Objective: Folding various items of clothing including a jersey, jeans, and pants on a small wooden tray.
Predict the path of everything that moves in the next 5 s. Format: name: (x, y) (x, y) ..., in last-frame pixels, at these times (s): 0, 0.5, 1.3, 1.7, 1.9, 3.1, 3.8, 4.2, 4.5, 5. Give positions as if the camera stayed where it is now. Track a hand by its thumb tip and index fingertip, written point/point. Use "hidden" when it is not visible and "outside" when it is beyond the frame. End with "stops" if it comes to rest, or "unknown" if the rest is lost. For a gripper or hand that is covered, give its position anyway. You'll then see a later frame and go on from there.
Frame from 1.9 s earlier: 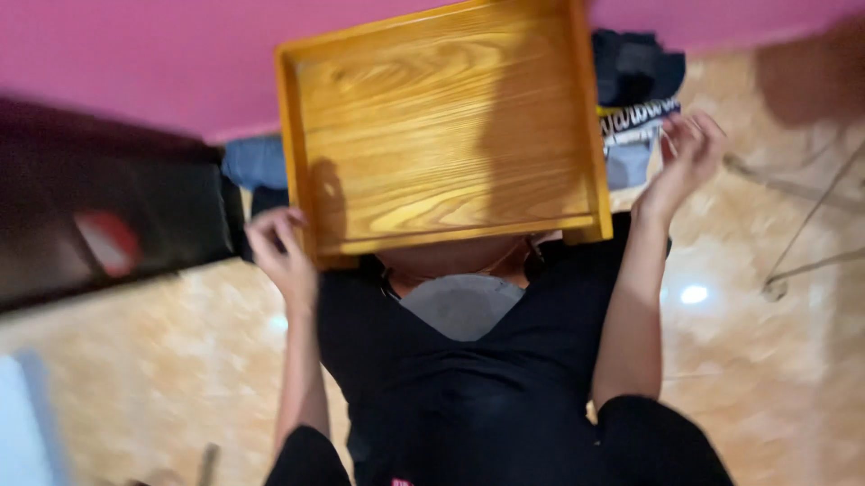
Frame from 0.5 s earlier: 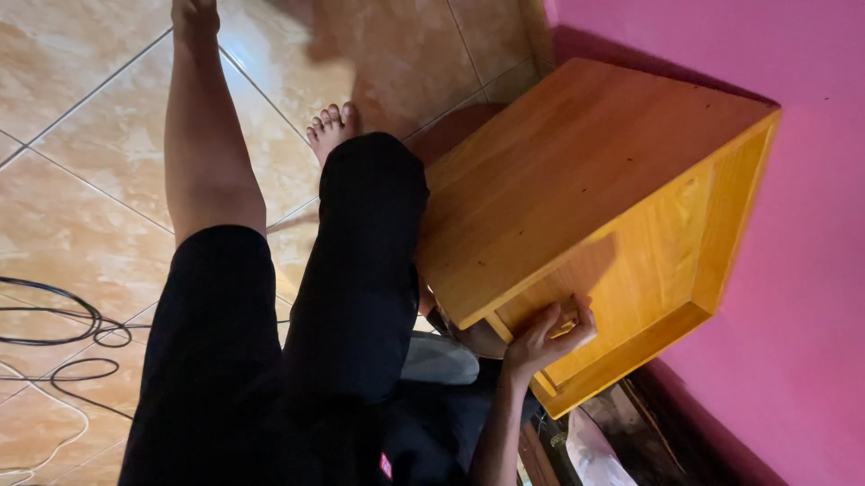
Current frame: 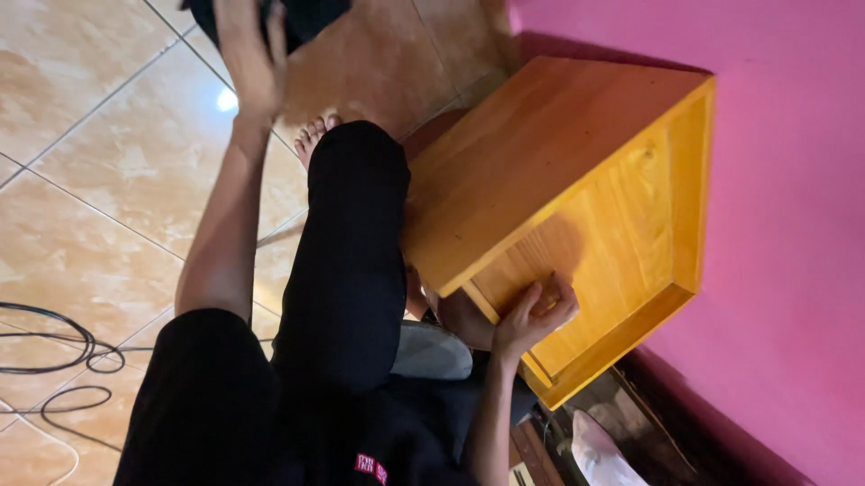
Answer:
black pants: (291, 19) (245, 88) (289, 355) outside (466, 400) outside outside outside (585, 389) (577, 319)
left hand: (266, 6)/outside (209, 36)/(186, 36) outside/(56, 359) outside outside outside outside outside (445, 289)/(456, 271) (452, 168)/(438, 134)
right hand: (542, 284)/(558, 275) (544, 301)/(557, 294) (471, 363)/(470, 359) (462, 365)/(394, 303) (390, 329)/(321, 302) (656, 472)/(657, 415) (541, 441)/(476, 428) (661, 448)/(667, 420) (644, 466)/(645, 455) (611, 441)/(606, 422)

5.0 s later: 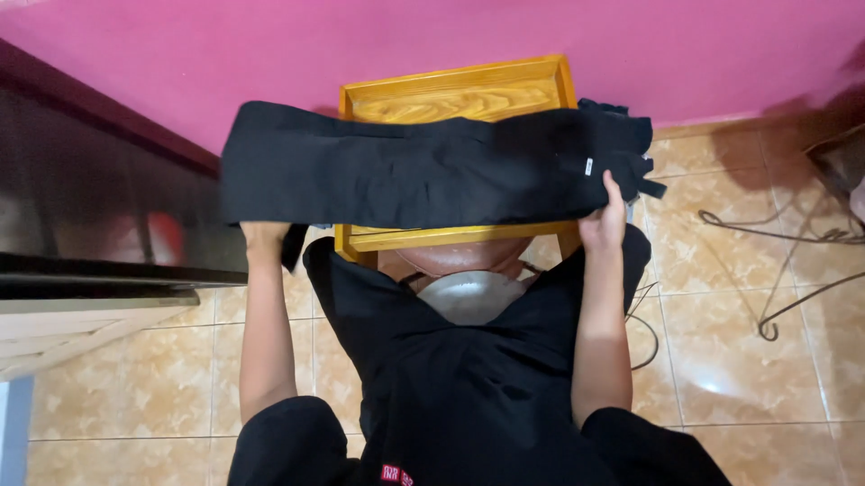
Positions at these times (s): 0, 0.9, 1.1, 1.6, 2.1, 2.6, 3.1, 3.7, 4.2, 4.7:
black pants: (426, 170) (427, 176) (418, 177) (410, 179) (407, 176) (414, 182) (391, 180) (378, 179) (391, 175) (386, 156)
left hand: (309, 210)/(308, 211) (495, 187)/(495, 178) (487, 179)/(481, 177) (484, 194)/(465, 166) (505, 226)/(490, 194) (511, 230)/(491, 203) (420, 207)/(424, 205) (410, 213)/(393, 203) (450, 242)/(421, 197) (399, 197)/(386, 185)
right hand: (609, 165)/(601, 164) (538, 201)/(533, 149) (502, 213)/(497, 160) (495, 143)/(486, 118) (476, 145)/(484, 112) (501, 159)/(528, 151) (419, 159)/(425, 134) (402, 181)/(413, 147) (441, 182)/(445, 158) (449, 182)/(449, 171)

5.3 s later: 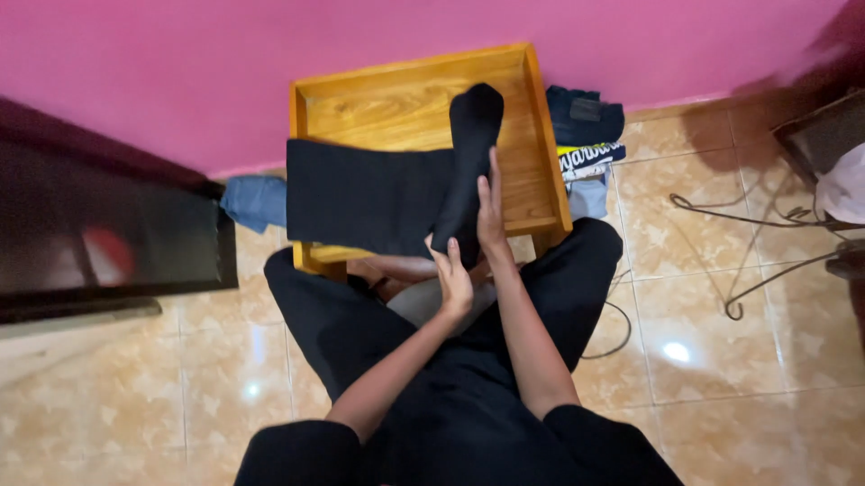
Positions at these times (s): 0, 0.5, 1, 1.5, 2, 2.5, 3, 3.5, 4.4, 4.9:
black pants: (412, 189) (370, 188) (365, 188) (387, 191) (345, 191) (365, 188) (451, 182) (411, 178) (422, 176) (368, 178)
left hand: (451, 238)/(438, 225) (421, 228)/(404, 200) (415, 229)/(393, 198) (436, 235)/(419, 204) (377, 222)/(365, 198) (388, 223)/(366, 194) (374, 221)/(341, 204) (358, 221)/(332, 206) (358, 212)/(352, 207) (346, 213)/(333, 193)
right hand: (481, 176)/(492, 149) (411, 194)/(414, 160) (434, 195)/(465, 165) (465, 190)/(490, 137) (440, 185)/(438, 171) (413, 204)/(439, 184) (508, 188)/(540, 154) (416, 212)/(437, 161) (434, 201)/(467, 154) (365, 212)/(356, 191)

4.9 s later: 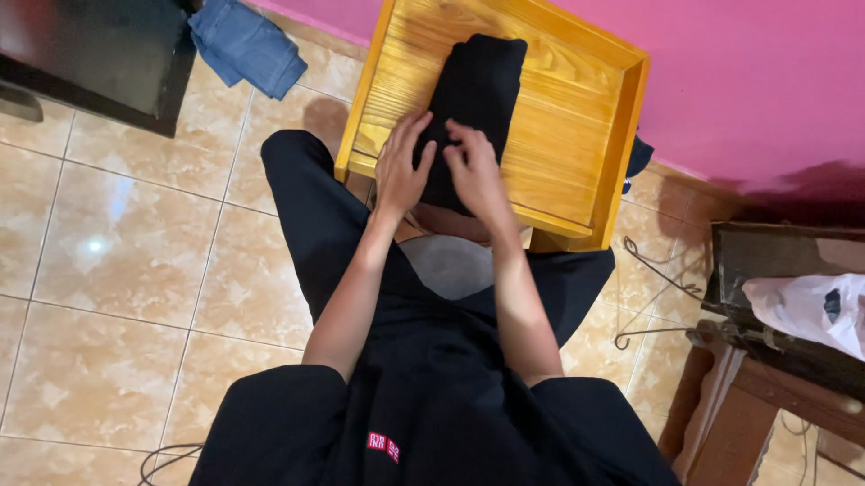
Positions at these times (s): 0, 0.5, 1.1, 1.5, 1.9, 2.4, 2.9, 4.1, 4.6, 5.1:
black pants: (473, 115) (470, 117) (518, 162) (670, 182) (660, 153) stops
left hand: (433, 140)/(429, 111) (441, 144)/(440, 114) (489, 207)/(496, 143) (559, 184)/(553, 144) (531, 185)/(535, 167) (530, 186)/(533, 166) (309, 84)/(327, 90) unknown
right hand: (447, 147)/(448, 120) (480, 118)/(514, 98) (546, 173)/(536, 156) (716, 208)/(703, 179) (720, 165)/(702, 154) (630, 172)/(633, 169) (566, 139)/(567, 137) (405, 73)/(436, 54) (396, 65)/(417, 44) (414, 73)/(435, 55)

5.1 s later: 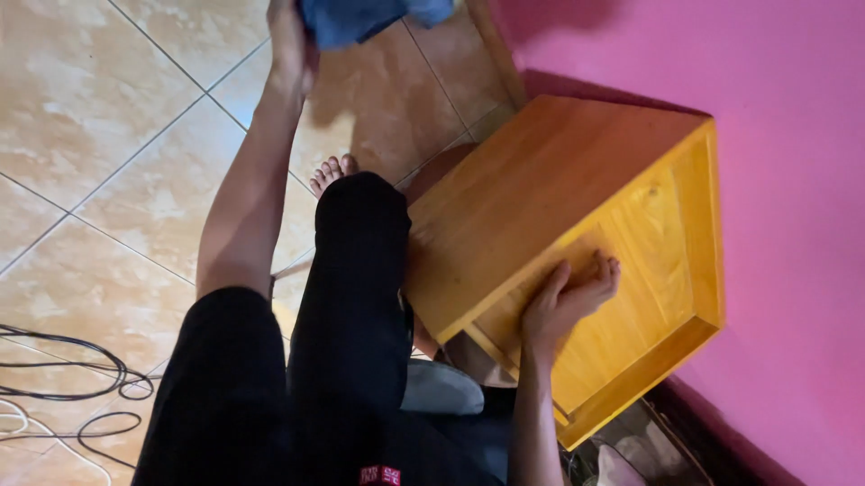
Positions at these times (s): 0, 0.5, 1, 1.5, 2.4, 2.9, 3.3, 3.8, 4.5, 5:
blue jeans: hidden (409, 117) (599, 463) outside (607, 426) (613, 418) (612, 412) (598, 471) outside outside
right hand: (571, 266)/(603, 257) (587, 288)/(616, 276) (550, 417)/(576, 379) outside outside/(621, 460) (551, 429)/(600, 427) (607, 451)/(615, 441) (671, 476)/(662, 458) outside outside

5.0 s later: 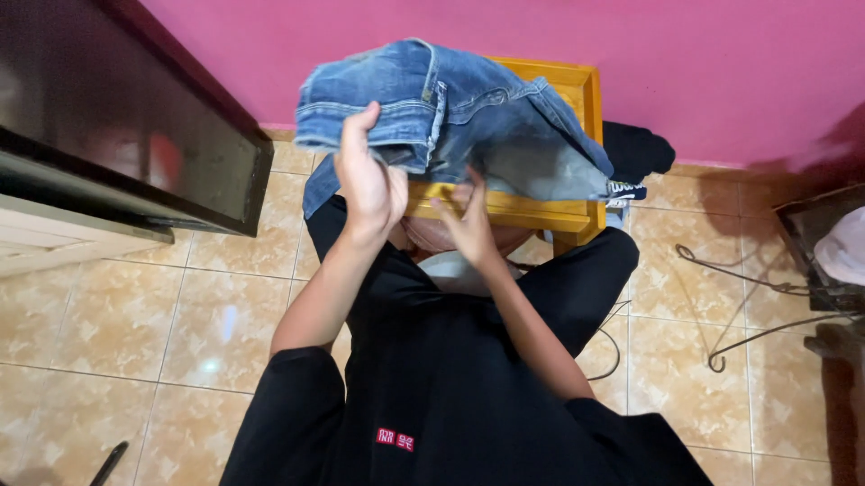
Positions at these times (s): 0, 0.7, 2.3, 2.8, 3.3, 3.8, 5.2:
blue jeans: (453, 121) (270, 145) (447, 143) (430, 171) (428, 175) (453, 177) (457, 172)
left hand: (372, 111)/(380, 114) (141, 224)/(148, 237) outside (488, 181)/(457, 184) (512, 194)/(479, 187) (456, 197)/(472, 187) (342, 177)/(351, 170)
right hand: (433, 203)/(468, 167) (417, 148)/(405, 135) (497, 164)/(507, 155) (544, 188)/(539, 190) (563, 177)/(520, 210) (556, 187)/(572, 172) (578, 161)/(571, 164)

